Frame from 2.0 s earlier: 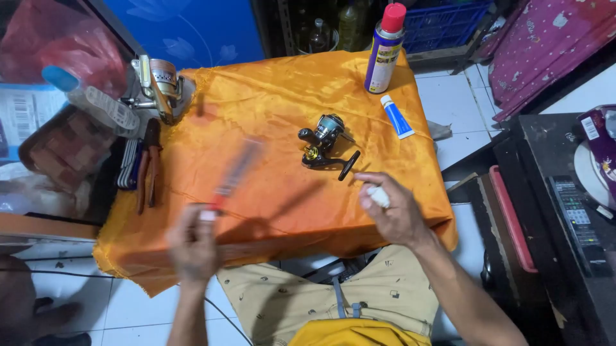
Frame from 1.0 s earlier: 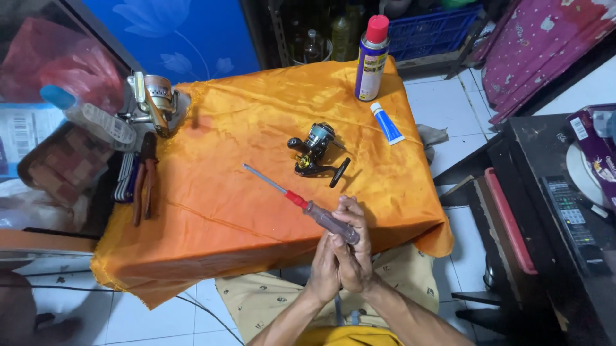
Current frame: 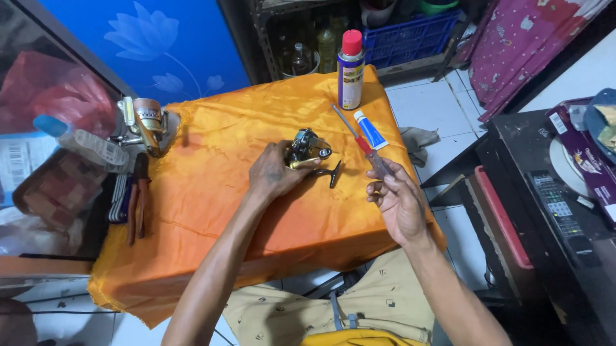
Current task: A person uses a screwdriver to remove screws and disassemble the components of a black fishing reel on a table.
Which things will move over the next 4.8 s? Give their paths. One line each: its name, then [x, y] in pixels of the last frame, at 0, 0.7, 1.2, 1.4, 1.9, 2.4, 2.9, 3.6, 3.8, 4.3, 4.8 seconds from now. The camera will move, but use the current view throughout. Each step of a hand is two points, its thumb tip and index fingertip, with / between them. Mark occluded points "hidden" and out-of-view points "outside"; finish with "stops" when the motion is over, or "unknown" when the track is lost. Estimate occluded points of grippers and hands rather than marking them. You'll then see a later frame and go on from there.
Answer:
red-collared screwdriver: [367, 149] [353, 142] [302, 82] [297, 98] [307, 115] [315, 107] [317, 110] [292, 104] [273, 118] [274, 116] [300, 137]
black and gold fishing reel: [306, 152] [264, 131] [252, 130] [247, 129] [262, 133] [265, 129] [263, 128] [252, 130] [250, 130] stops
left hand: [318, 165]/[293, 146] [263, 137]/[275, 134] [259, 135]/[264, 128] [228, 124]/[270, 126] [242, 124]/[285, 126] [250, 120]/[287, 134] [258, 123]/[274, 132] [236, 125]/[272, 118] [241, 126]/[267, 125] [231, 129]/[262, 119] [240, 125]/[253, 125]
right hand: [387, 178]/[381, 162] [366, 173]/[364, 155] [288, 106]/[297, 119] [282, 124]/[293, 132] [283, 128]/[297, 132] [283, 125]/[298, 128] [286, 124]/[299, 126] [294, 123]/[293, 117] [282, 133]/[282, 120] [282, 126]/[282, 110] [308, 144]/[305, 131]

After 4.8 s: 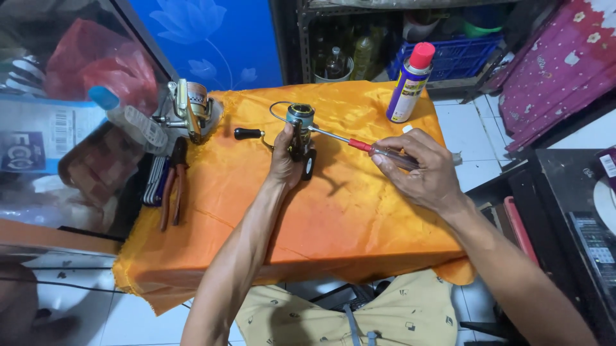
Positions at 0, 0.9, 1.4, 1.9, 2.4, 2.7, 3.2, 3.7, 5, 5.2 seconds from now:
red-collared screwdriver: [367, 147] [367, 149] [366, 149] [365, 151] [368, 150] [368, 150] [371, 161] [378, 158] stops
black and gold fishing reel: [299, 134] [302, 135] [303, 136] [304, 136] [305, 136] [305, 137] [307, 140] stops
left hand: [290, 124]/[301, 126] [295, 127]/[305, 128] [296, 128]/[307, 129] [296, 128]/[309, 128] [297, 129]/[309, 128] [296, 129]/[308, 129] [310, 136]/[313, 134] [317, 139]/[318, 134] [310, 136]/[310, 114] [321, 147]/[309, 111]
right hand: [374, 156]/[374, 142] [375, 157]/[377, 146] [375, 156]/[378, 146] [373, 159]/[374, 147] [374, 158]/[376, 145] [375, 159]/[376, 147] [382, 160]/[374, 168] [381, 170]/[388, 160] [372, 173]/[390, 162] [374, 173]/[391, 162]

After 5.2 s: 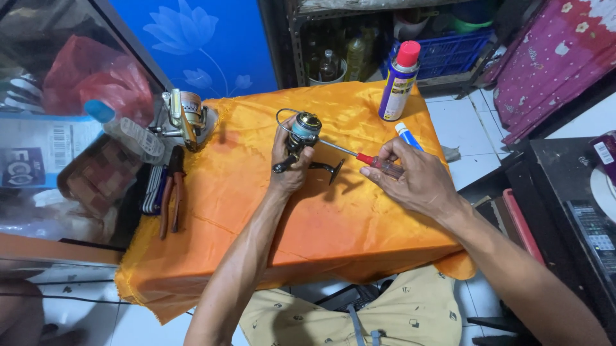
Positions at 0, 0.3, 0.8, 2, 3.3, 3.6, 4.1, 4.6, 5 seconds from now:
red-collared screwdriver: [369, 160] [367, 158] [367, 155] [365, 154] [365, 156] [365, 154] [366, 156] [370, 157] [334, 135]
left hand: [313, 149]/[300, 115] [312, 144]/[282, 109] [311, 144]/[279, 108] [310, 144]/[281, 110] [309, 143]/[280, 108] [308, 142]/[279, 109] [312, 142]/[281, 107] [310, 142]/[279, 106] [318, 146]/[284, 109]
right hand: [366, 172]/[383, 161] [369, 165]/[375, 159] [369, 166]/[381, 154] [368, 165]/[387, 160] [366, 163]/[383, 160] [370, 161]/[381, 159] [364, 168]/[381, 153] [371, 171]/[382, 155] [334, 152]/[336, 148]

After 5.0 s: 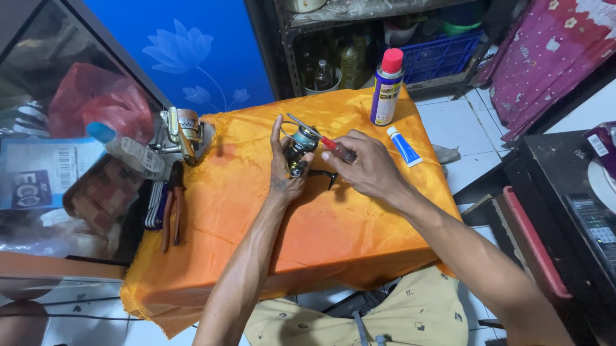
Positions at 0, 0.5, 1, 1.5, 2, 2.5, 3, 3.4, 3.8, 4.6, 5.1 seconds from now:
red-collared screwdriver: [327, 141] [323, 137] [329, 137] [352, 155] [351, 155] [350, 158] [355, 159] [353, 167] [351, 168] [358, 166] [353, 157]
black and gold fishing reel: [300, 152] [304, 153] [302, 150] [283, 145] [281, 147] [275, 153] [279, 152] [277, 153] [280, 151] [287, 153] [279, 151]
left hand: [313, 153]/[279, 119] [318, 155]/[284, 118] [313, 151]/[278, 117] [263, 135]/[276, 111] [257, 136]/[276, 113] [246, 139]/[293, 118] [251, 140]/[295, 119] [250, 139]/[296, 119] [250, 139]/[296, 119] [259, 141]/[298, 120] [253, 143]/[290, 121]
right hand: [328, 157]/[330, 153] [328, 154]/[341, 157] [328, 151]/[345, 155] [354, 171]/[359, 169] [355, 164]/[353, 148] [354, 172]/[354, 153] [357, 170]/[356, 154] [356, 177]/[354, 161] [355, 175]/[352, 163] [358, 172]/[364, 161] [354, 163]/[363, 160]

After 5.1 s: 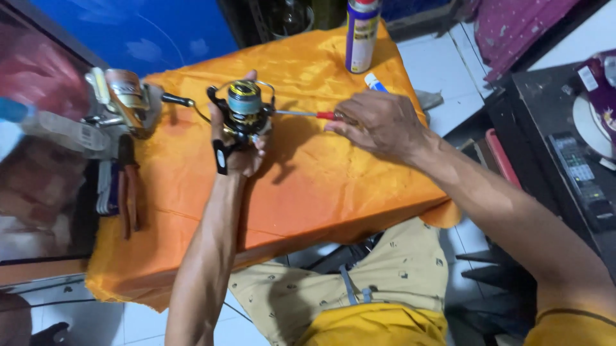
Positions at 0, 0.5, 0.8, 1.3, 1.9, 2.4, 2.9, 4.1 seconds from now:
red-collared screwdriver: [329, 115] [315, 112] [312, 95] [400, 40] [430, 47] [464, 63] [514, 89] [454, 49]
black and gold fishing reel: [243, 113] [232, 108] [184, 103] [87, 123] [34, 127] [145, 142] [195, 104] [193, 114]
small white wad: [265, 127] [256, 122] [216, 112] [135, 125] [86, 130] [179, 145] [223, 115] [217, 124]
left hand: [208, 106]/[251, 75] [198, 96]/[244, 66] [140, 104]/[189, 56] [47, 130]/[93, 81] [12, 159]/[59, 100] [104, 144]/[152, 103] [162, 107]/[204, 75] [160, 114]/[207, 105]
right hand: [330, 122]/[341, 118] [317, 114]/[345, 130] [313, 102]/[320, 109] [414, 34]/[381, 57] [446, 44]/[413, 59] [487, 62]/[443, 76] [542, 87]/[492, 97] [466, 48]/[458, 51]

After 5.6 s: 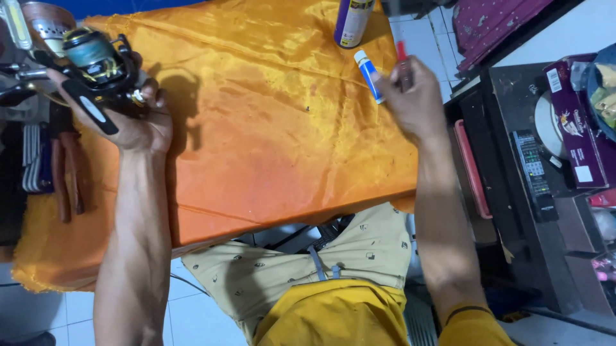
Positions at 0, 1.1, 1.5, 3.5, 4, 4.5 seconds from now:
red-collared screwdriver: [402, 60] [439, 43] [364, 68] [253, 107] stops
black and gold fishing reel: [98, 70] [96, 74] [18, 65] [51, 86] [164, 85] [260, 81]
blue and white tube: [370, 77] [397, 48] [347, 87] [347, 97] [347, 97] hidden
small white wad: hidden [137, 84] hidden [96, 86] [198, 84] [296, 83]
left hand: [52, 78]/[112, 45] [48, 82]/[120, 50] outside/[34, 25] [14, 109]/[68, 58] [116, 91]/[179, 68] [217, 95]/[281, 58]
right hand: [376, 78]/[396, 85] [402, 68]/[423, 65] [350, 99]/[366, 93] [442, 17]/[433, 23] [512, 22]/[510, 16] [448, 37]/[463, 22]

